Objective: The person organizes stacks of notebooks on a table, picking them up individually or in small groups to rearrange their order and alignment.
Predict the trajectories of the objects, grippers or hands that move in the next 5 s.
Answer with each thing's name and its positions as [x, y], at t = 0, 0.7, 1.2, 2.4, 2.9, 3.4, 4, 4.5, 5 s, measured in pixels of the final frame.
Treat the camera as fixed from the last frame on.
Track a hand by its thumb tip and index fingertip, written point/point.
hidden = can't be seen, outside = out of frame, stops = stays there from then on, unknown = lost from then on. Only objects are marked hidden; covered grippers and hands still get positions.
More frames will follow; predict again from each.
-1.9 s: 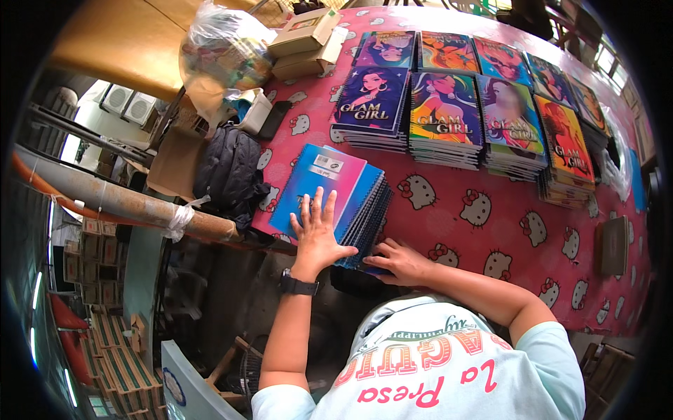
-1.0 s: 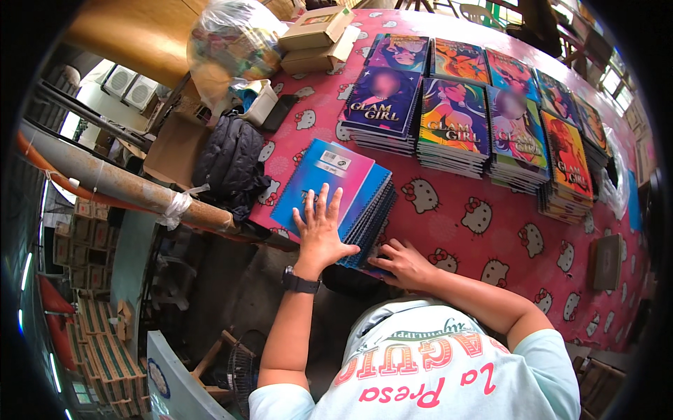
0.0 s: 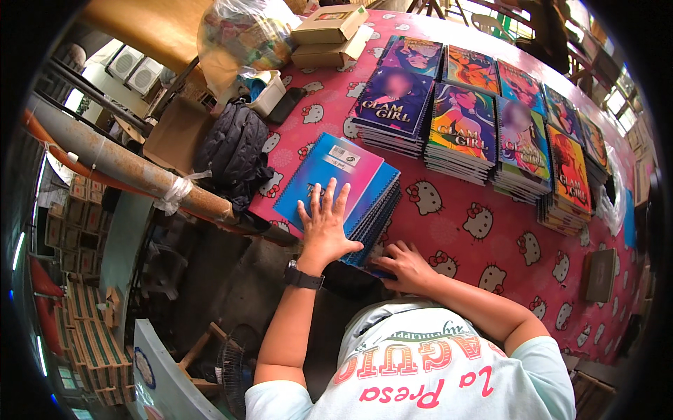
notebook stack with white covers and blue-pink backs: [339, 196] [339, 196] [339, 196] [339, 196] [339, 196] [338, 194] [366, 204] [397, 216] [473, 267]
blue-handled pliers: [379, 272] [372, 271] [497, 262] [615, 182] [609, 200] stops
gray and brown block: [599, 275] [599, 275] [599, 275] [625, 208] [625, 200] stops
right hand: [387, 283]/[377, 262] [380, 280]/[376, 267] [505, 249]/[491, 248] [615, 183]/[625, 179] [609, 206]/[616, 194] [463, 275]/[451, 261] [405, 198]/[385, 214] [442, 201]/[422, 209] [532, 299]/[535, 264]

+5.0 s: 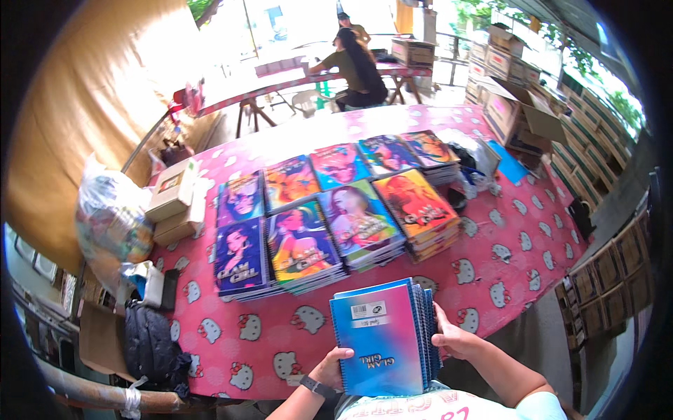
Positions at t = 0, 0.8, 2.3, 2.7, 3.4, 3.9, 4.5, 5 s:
notebook stack with white covers and blue-pink backs: [383, 338] [506, 291] [480, 293] [479, 294] [467, 196] [472, 189] [461, 190] [461, 190]
small black scoop-shaped object: [456, 197] [456, 197] [456, 200] [516, 216] [503, 222] [501, 219] [518, 229] [518, 229]
left hand: [351, 351]/[374, 341] [474, 290]/[492, 291] [469, 306]/[448, 291] [468, 306]/[453, 299] [455, 202]/[443, 201] [478, 226]/[477, 200] [478, 252]/[479, 231] unknown
right hand: [432, 341]/[431, 300] [561, 265]/[536, 263] [463, 217]/[459, 200] [506, 245]/[506, 228] [483, 182]/[467, 181] [494, 234]/[491, 221] [465, 208]/[467, 186] [453, 206]/[452, 189]

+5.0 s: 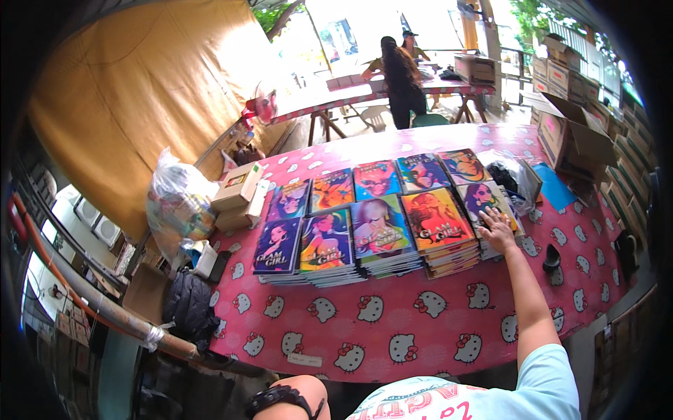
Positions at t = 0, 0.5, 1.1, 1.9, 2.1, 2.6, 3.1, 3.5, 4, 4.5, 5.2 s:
dark purple notebook stack: [278, 249] [278, 249] [278, 249] [278, 249] [278, 249] [277, 249] [288, 255] [279, 256] [244, 297] [232, 300] [272, 298]
dark purple notebook: hidden hidden hidden hidden hidden hidden hidden hidden [298, 267] [240, 261] [274, 296]
left hand: outside [356, 355]/[351, 336] [289, 327]/[291, 316] [251, 292]/[256, 290] [252, 259]/[260, 259] [262, 249]/[283, 254] [263, 258]/[286, 265] [263, 268]/[276, 269] [224, 307]/[236, 306] [226, 303]/[239, 303] [249, 298]/[271, 303]
right hand: [479, 229]/[481, 212] [465, 219]/[462, 216] outside [289, 229]/[294, 222] [306, 216]/[313, 209] [298, 270]/[303, 261] [309, 314]/[325, 293] [313, 317]/[324, 294] [298, 268]/[316, 249] [255, 255]/[262, 232] [283, 296]/[300, 284]

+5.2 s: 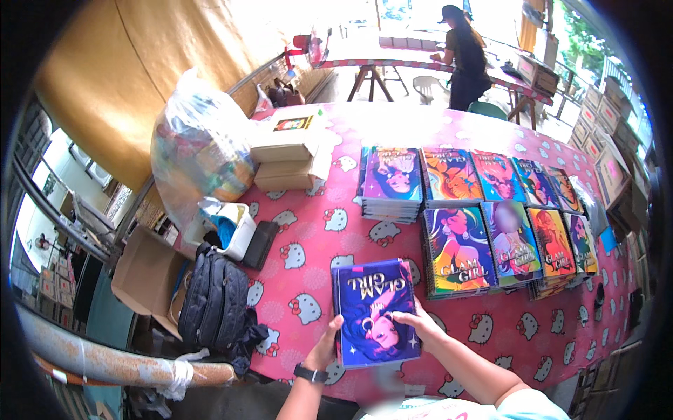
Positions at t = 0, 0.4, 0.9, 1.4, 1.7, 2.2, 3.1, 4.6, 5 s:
dark purple notebook stack: [373, 315] [379, 316] [379, 316] [379, 316] [379, 316] [379, 316] [389, 228] [396, 170] [396, 170]
dark purple notebook: [377, 313] [380, 317] [380, 317] [380, 317] [380, 317] [380, 317] [390, 226] [395, 168] [395, 168]
lilac and blue notebook stack: [391, 181] [391, 181] [377, 173] [376, 175] [333, 197] [298, 228] [300, 227] [314, 248] [379, 241]
left hand: [337, 315]/[355, 314] [363, 244]/[341, 217] [356, 208]/[345, 192] [346, 206]/[345, 196] [309, 236]/[306, 221] [298, 290]/[279, 266] [366, 272]/[356, 260] [284, 250]/[297, 249] [350, 238]/[362, 240]
right hand: [394, 316]/[400, 291] [411, 312]/[425, 277] [401, 219]/[406, 223] [390, 211]/[397, 207] [364, 240]/[362, 241] [386, 253]/[377, 246] [392, 276]/[416, 254] [339, 265]/[351, 245] [411, 261]/[411, 250]

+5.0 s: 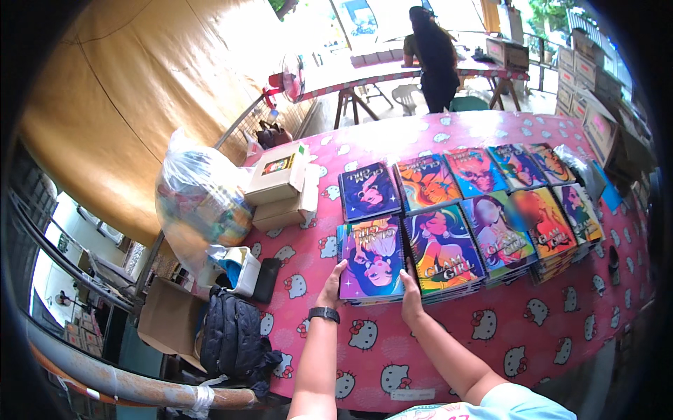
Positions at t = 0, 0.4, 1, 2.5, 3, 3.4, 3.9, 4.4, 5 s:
lilac and blue notebook stack: [372, 259] [386, 254] stops
bunch of assorted notebooks: hidden hidden [589, 219] [521, 340] [511, 351] [493, 353] [464, 361] [466, 358] [461, 359]
red and yellow notebook: [544, 223] [544, 223] [544, 223] [544, 223] [550, 248] [498, 356] hidden hidden hidden
teal and navy notebook: [518, 167] [518, 167] [518, 167] [518, 167] [518, 167] [520, 167] [506, 325] [464, 360] hidden
green and lavender notebook: [497, 232] [497, 232] [497, 232] [497, 232] [497, 232] [497, 232] [497, 232] [513, 239] [460, 359]
left hand: [344, 261]/[357, 261] [350, 255]/[358, 256] [544, 305]/[551, 303] [501, 333]/[503, 329] [496, 340]/[488, 334] [481, 343]/[471, 337] [441, 340]/[443, 336] [447, 340]/[444, 339] [445, 349]/[431, 341]
right hand: [402, 273]/[404, 262] [418, 365]/[413, 346] [587, 256]/[587, 240] [569, 176]/[567, 175] [548, 292]/[544, 280] [519, 187]/[520, 172] [519, 289]/[512, 267] [514, 277]/[510, 256] [479, 191]/[477, 177]

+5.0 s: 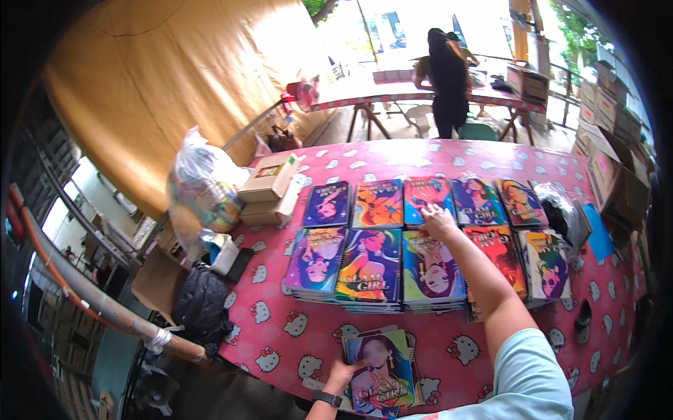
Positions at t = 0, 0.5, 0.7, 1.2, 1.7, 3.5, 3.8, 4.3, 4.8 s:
small black scoop-shaped object: [584, 315] [584, 315] [584, 315] [584, 315] [584, 315] [584, 315] [584, 315] [580, 313] [617, 286]
bunch of assorted notebooks: [381, 372] [365, 375] [349, 374] [343, 365] [348, 352] [448, 364] [478, 352] [521, 350] [570, 333]
pink and cyan notebook: [429, 201] [357, 383] [344, 381] hidden hidden hidden hidden hidden hidden
purple and yellow notebook: [369, 265] [371, 263] [357, 291] [340, 367] hidden hidden hidden hidden hidden
orange notebook: [377, 203] [377, 203] [377, 203] [380, 204] [342, 356] hidden hidden hidden hidden
left hand: [366, 358]/[357, 347] [325, 347]/[346, 346] [326, 348]/[334, 347] [322, 348]/[319, 342] [321, 345]/[328, 346] [414, 384]/[418, 342] [457, 373]/[451, 330] [507, 376]/[501, 348] [553, 357]/[550, 325]
right hand: [429, 218]/[429, 204] [378, 309]/[373, 276] [370, 328]/[367, 317] [388, 224]/[384, 219] [325, 296]/[317, 275] [460, 397]/[488, 352] [488, 379]/[518, 343] [573, 328]/[579, 311] [577, 360]/[589, 318]

